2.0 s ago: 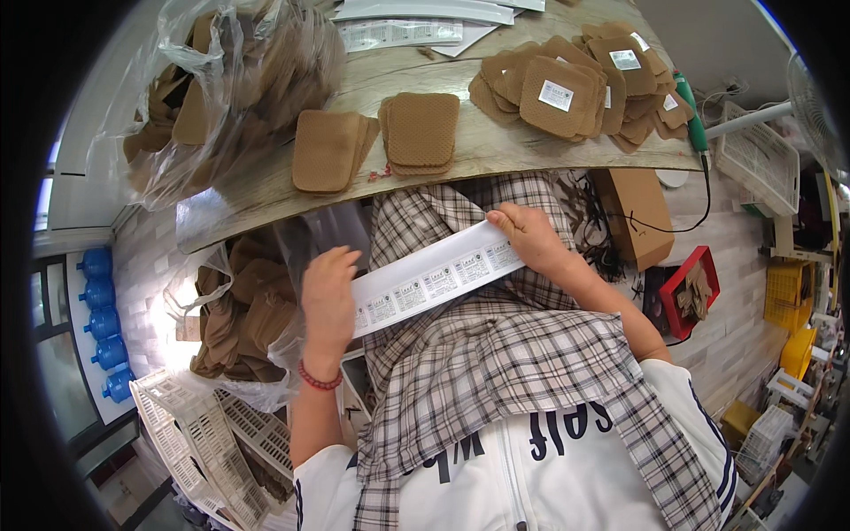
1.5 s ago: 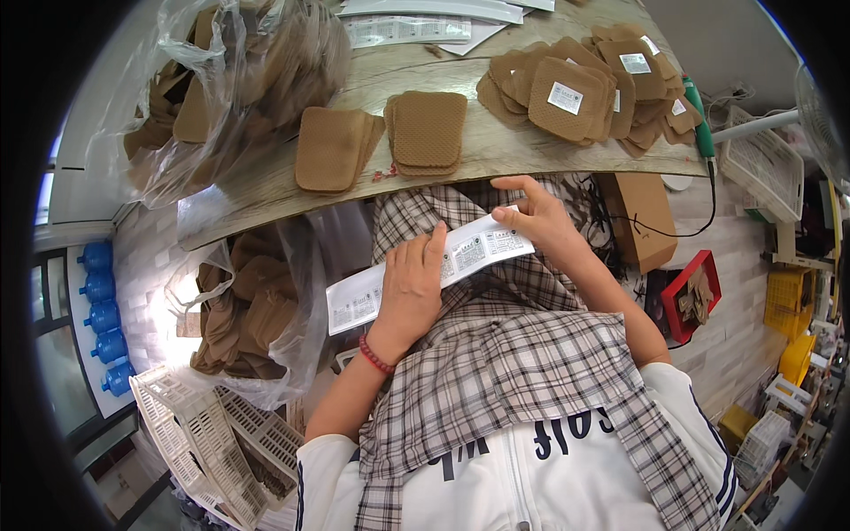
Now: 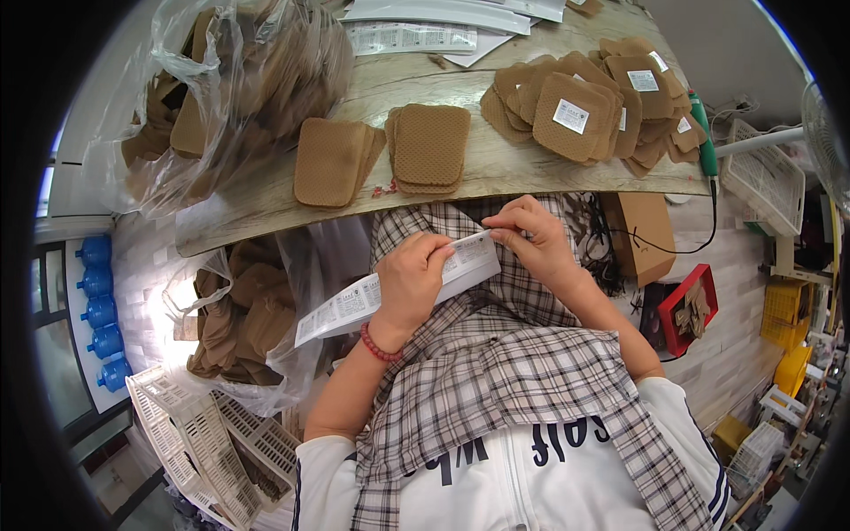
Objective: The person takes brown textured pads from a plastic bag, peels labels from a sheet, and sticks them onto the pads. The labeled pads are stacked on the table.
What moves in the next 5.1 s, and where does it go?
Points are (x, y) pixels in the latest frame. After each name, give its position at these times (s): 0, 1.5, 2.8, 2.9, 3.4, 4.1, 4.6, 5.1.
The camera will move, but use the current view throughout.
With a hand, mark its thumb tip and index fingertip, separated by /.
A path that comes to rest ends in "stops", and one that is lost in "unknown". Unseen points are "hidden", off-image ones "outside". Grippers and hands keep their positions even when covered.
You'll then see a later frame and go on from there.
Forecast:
long white label backing strip: (396, 288) (377, 253) (369, 240) (369, 239) (362, 239) (363, 248) (372, 249) (376, 259)
small white printed label: (473, 243) (480, 139) (443, 146) (443, 145) (440, 146) (439, 149) (434, 147) (428, 144)
left hand: (448, 248)/(446, 247) (451, 229)/(445, 231) (444, 208)/(439, 211) (443, 207)/(440, 210) (442, 201)/(439, 205) (438, 207)/(440, 204) (446, 212)/(439, 213) (448, 220)/(440, 220)
right hand: (493, 236)/(489, 223) (495, 129)/(495, 132) (458, 136)/(464, 135) (458, 136)/(464, 136) (457, 139)/(463, 137) (457, 143)/(457, 133) (466, 122)/(470, 112) (446, 126)/(452, 121)

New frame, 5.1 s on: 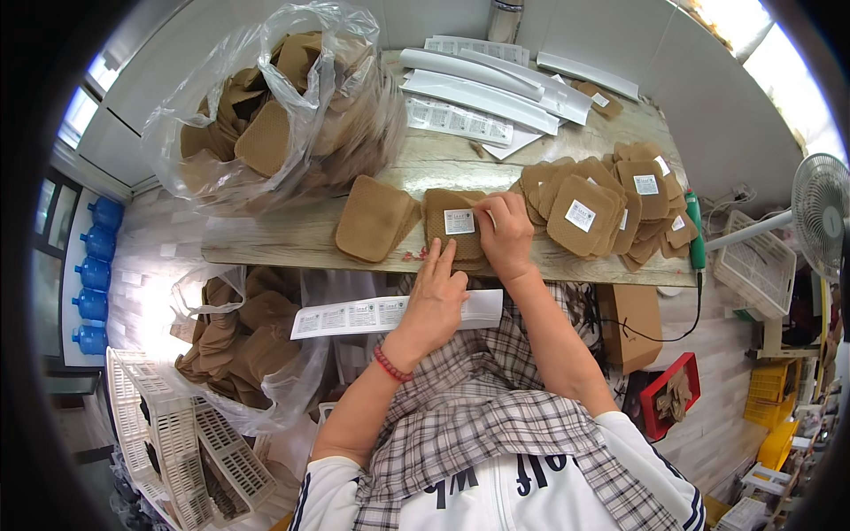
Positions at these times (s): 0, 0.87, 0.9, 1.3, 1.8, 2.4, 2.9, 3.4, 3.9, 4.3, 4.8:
long white label backing strip: (396, 313) (395, 321) (396, 320) (406, 331) (409, 330) (411, 328) (419, 323) (421, 296) (421, 294) (421, 293) (417, 285)
small white printed label: (460, 222) (552, 192) (566, 191) (585, 199) stops
brown textured pad: (457, 223) (549, 197) (562, 195) (584, 200) stops
small white printed label: hidden hidden hidden hidden (466, 318) (468, 317) (488, 314) (476, 207) stops
left hand: (465, 291)/(458, 290) (464, 293)/(457, 293) (466, 293)/(458, 294) (475, 307)/(467, 308) (453, 310)/(448, 308) (456, 308)/(452, 307) (458, 309)/(456, 308) (464, 277)/(460, 280) (464, 277)/(461, 278) (464, 276)/(461, 277) (464, 269)/(463, 270)
right hand: (477, 208)/(483, 206) (574, 180)/(578, 177) (586, 180)/(590, 176) (489, 241)/(481, 228) (488, 315)/(486, 301) (490, 311)/(488, 305) (506, 320)/(510, 318) (490, 199)/(489, 200) stops

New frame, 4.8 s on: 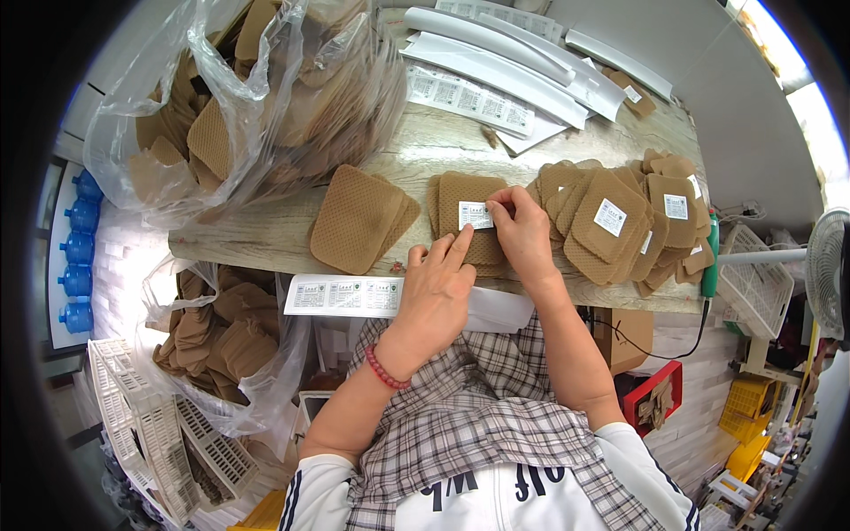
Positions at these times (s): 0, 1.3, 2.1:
right hand: (491, 203)/(495, 202) (491, 200)/(495, 200) (487, 206)/(497, 179)

